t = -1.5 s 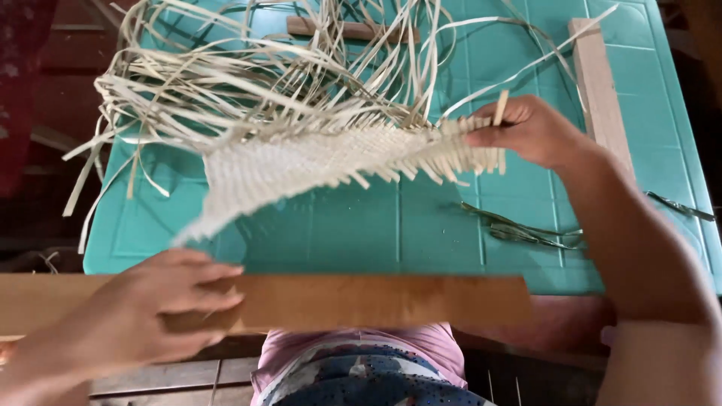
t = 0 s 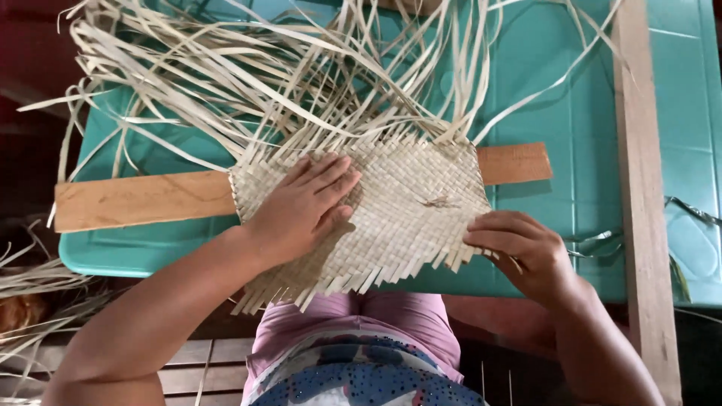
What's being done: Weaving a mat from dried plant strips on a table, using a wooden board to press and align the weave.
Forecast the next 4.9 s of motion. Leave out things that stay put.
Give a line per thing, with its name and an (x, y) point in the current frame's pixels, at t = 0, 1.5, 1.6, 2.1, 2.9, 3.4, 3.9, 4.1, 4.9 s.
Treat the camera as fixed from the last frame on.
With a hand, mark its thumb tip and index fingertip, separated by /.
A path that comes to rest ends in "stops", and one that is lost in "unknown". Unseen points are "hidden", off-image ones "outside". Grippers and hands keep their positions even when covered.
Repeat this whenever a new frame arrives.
left hand: (352, 211)/(357, 177) (358, 217)/(361, 172) (358, 218)/(363, 173) (358, 216)/(361, 174) (365, 210)/(362, 185) (379, 218)/(367, 181) (383, 228)/(379, 183) (395, 254)/(391, 193) (307, 319)/(340, 245)
right hand: (476, 245)/(466, 239) (415, 211)/(418, 169) (415, 213)/(419, 172) (417, 216)/(419, 174) (457, 182)/(448, 161) (511, 198)/(490, 154) (492, 201)/(484, 152) stops

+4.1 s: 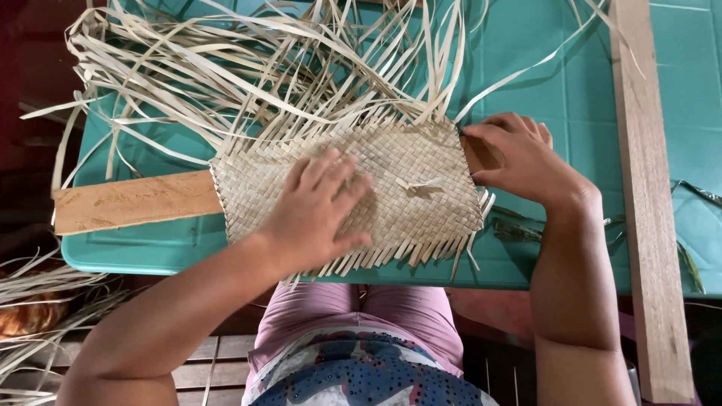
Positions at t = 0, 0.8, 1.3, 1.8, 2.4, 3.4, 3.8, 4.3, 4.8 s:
orange-brown wooden board: (302, 176) (305, 178) (306, 174) (299, 247) (289, 213) (321, 207) (325, 193) (318, 206) (325, 206)
woven mat with loose strips: (352, 194) (352, 194) (344, 189) (339, 156) (339, 164) stops
left hand: (375, 237)/(371, 177) (293, 305)/(316, 229) (273, 261)/(295, 237) (262, 201)/(276, 190) (297, 255)/(278, 186) (294, 242)/(283, 185) (295, 231)/(284, 175) (292, 238)/(287, 190) (291, 243)/(281, 190)
right hand: (473, 182)/(464, 132) (473, 180)/(466, 134) (480, 179)/(470, 137) (481, 268)/(478, 216) (469, 216)/(467, 167) (489, 199)/(477, 158) (494, 182)/(483, 136) (472, 206)/(464, 162) (432, 210)/(426, 199)

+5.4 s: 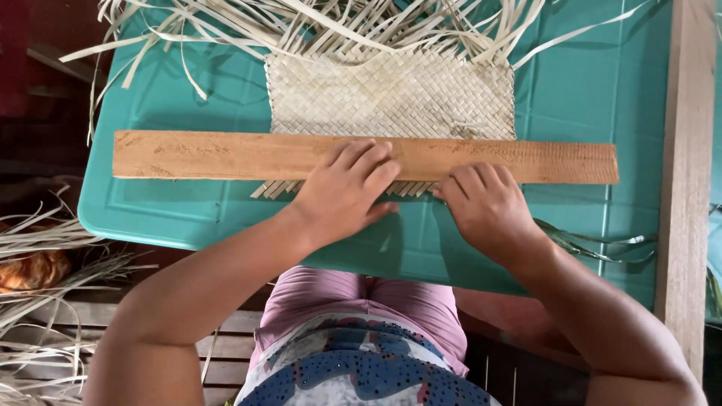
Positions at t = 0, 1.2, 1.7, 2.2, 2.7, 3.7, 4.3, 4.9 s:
orange-brown wooden board: (363, 158) (367, 119) (364, 105) (365, 105) (359, 102) stops
woven mat with loose strips: (390, 122) (397, 93) (405, 88) (394, 98) (393, 100) (392, 100) (398, 98) (397, 103)
left hand: (400, 204)/(396, 161) (406, 117)/(398, 121) (431, 113)/(422, 79) (369, 101)/(351, 70) (363, 69)/(345, 71) (404, 132)/(401, 85) (396, 140)/(399, 94) (404, 140)/(403, 83)
right hand: (438, 185)/(448, 186) (410, 155)/(438, 88) (404, 123)/(435, 94) (408, 101)/(426, 86) (415, 85)/(432, 72) (416, 80)/(425, 71) (434, 98)/(432, 88) (441, 131)/(458, 80)

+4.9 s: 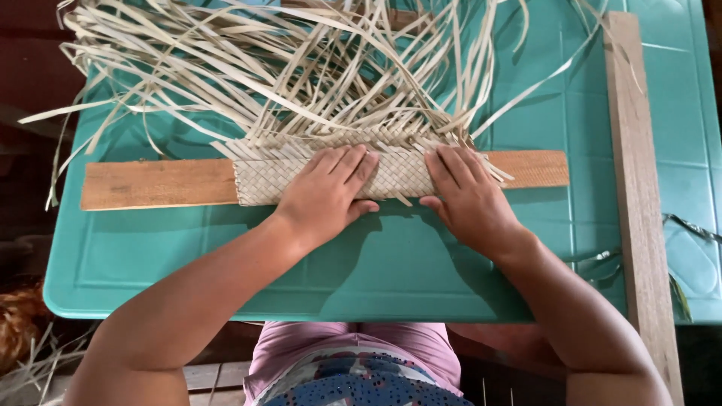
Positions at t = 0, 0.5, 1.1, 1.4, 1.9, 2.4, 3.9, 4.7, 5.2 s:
orange-brown wooden board: (329, 177) (333, 181) (333, 180) (334, 180) (334, 175) (336, 172) (331, 183) (333, 178) (323, 163)
woven mat with loose strips: (370, 169) (375, 173) (371, 172) (369, 171) (374, 165) (370, 167) (367, 176) (365, 194) (355, 191)
left hand: (380, 207)/(374, 156) (375, 197)/(373, 158) (373, 197)/(372, 159) (378, 205)/(370, 159) (383, 189)/(374, 153) (363, 186)/(370, 153) (392, 233)/(373, 162) (216, 263)/(224, 168) (239, 217)/(256, 200)
right hand: (413, 201)/(425, 153) (417, 215)/(422, 179) (406, 209)/(418, 168) (405, 212)/(418, 169) (425, 176)/(419, 159) (425, 172)/(418, 158) (424, 214)/(418, 169) (486, 213)/(483, 182) (484, 206)/(472, 189)

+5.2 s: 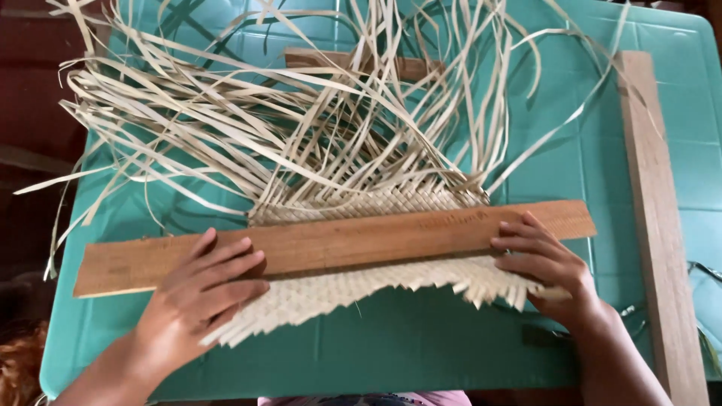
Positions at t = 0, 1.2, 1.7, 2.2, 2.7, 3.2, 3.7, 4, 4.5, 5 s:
orange-brown wooden board: (338, 244) (340, 228) stops
woven mat with loose strips: (372, 268) (367, 281) (369, 240) (376, 215) stops
left hand: (249, 303)/(268, 284) (224, 314)/(267, 270) (258, 254)/(234, 256) (361, 227)/(334, 183) (356, 219)/(335, 218) (356, 213)/(337, 205) (367, 217)/(357, 199) (396, 257)/(384, 212) (397, 258)/(378, 201) (392, 268)/(383, 207)
right hand: (510, 283)/(495, 262) (517, 273)/(499, 258) (498, 222)/(494, 199) (492, 213)/(503, 208) (453, 248)/(481, 217) (393, 266)/(407, 207) (392, 266)/(402, 199) (398, 267)/(401, 202) (397, 263)/(400, 202) (401, 291)/(406, 206)

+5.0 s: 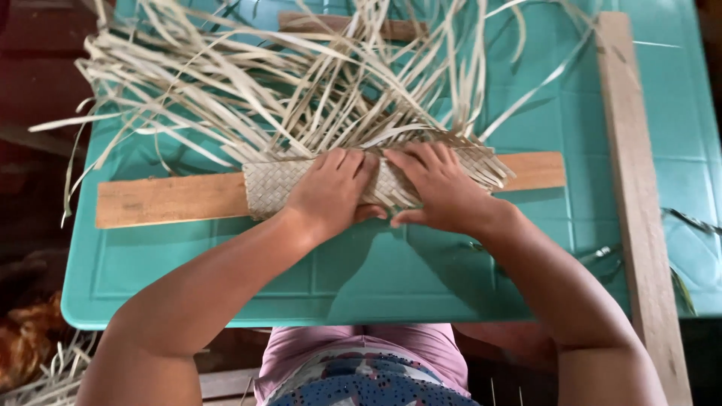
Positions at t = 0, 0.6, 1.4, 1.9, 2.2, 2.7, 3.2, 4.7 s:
woven mat with loose strips: (375, 180) (373, 166) (383, 167) (387, 155) (368, 155) (361, 170) stops
long pale wooden plank: (636, 197) (634, 191) (665, 154) (384, 196) (373, 182) (395, 190) (381, 174) (375, 176)
left hand: (381, 214)/(371, 157) (376, 189)/(379, 156) (258, 187)/(250, 189) (253, 185)/(250, 189) (234, 178)/(249, 187) (247, 144)/(258, 152) (373, 219)/(370, 175) (377, 220)/(370, 159)
right hand: (389, 230)/(391, 154) (614, 206)/(656, 182) (647, 196)/(697, 155) (437, 251)/(407, 197) (417, 212)/(390, 161) (403, 206)/(373, 160) (497, 207)/(506, 124) (495, 197)/(483, 148)

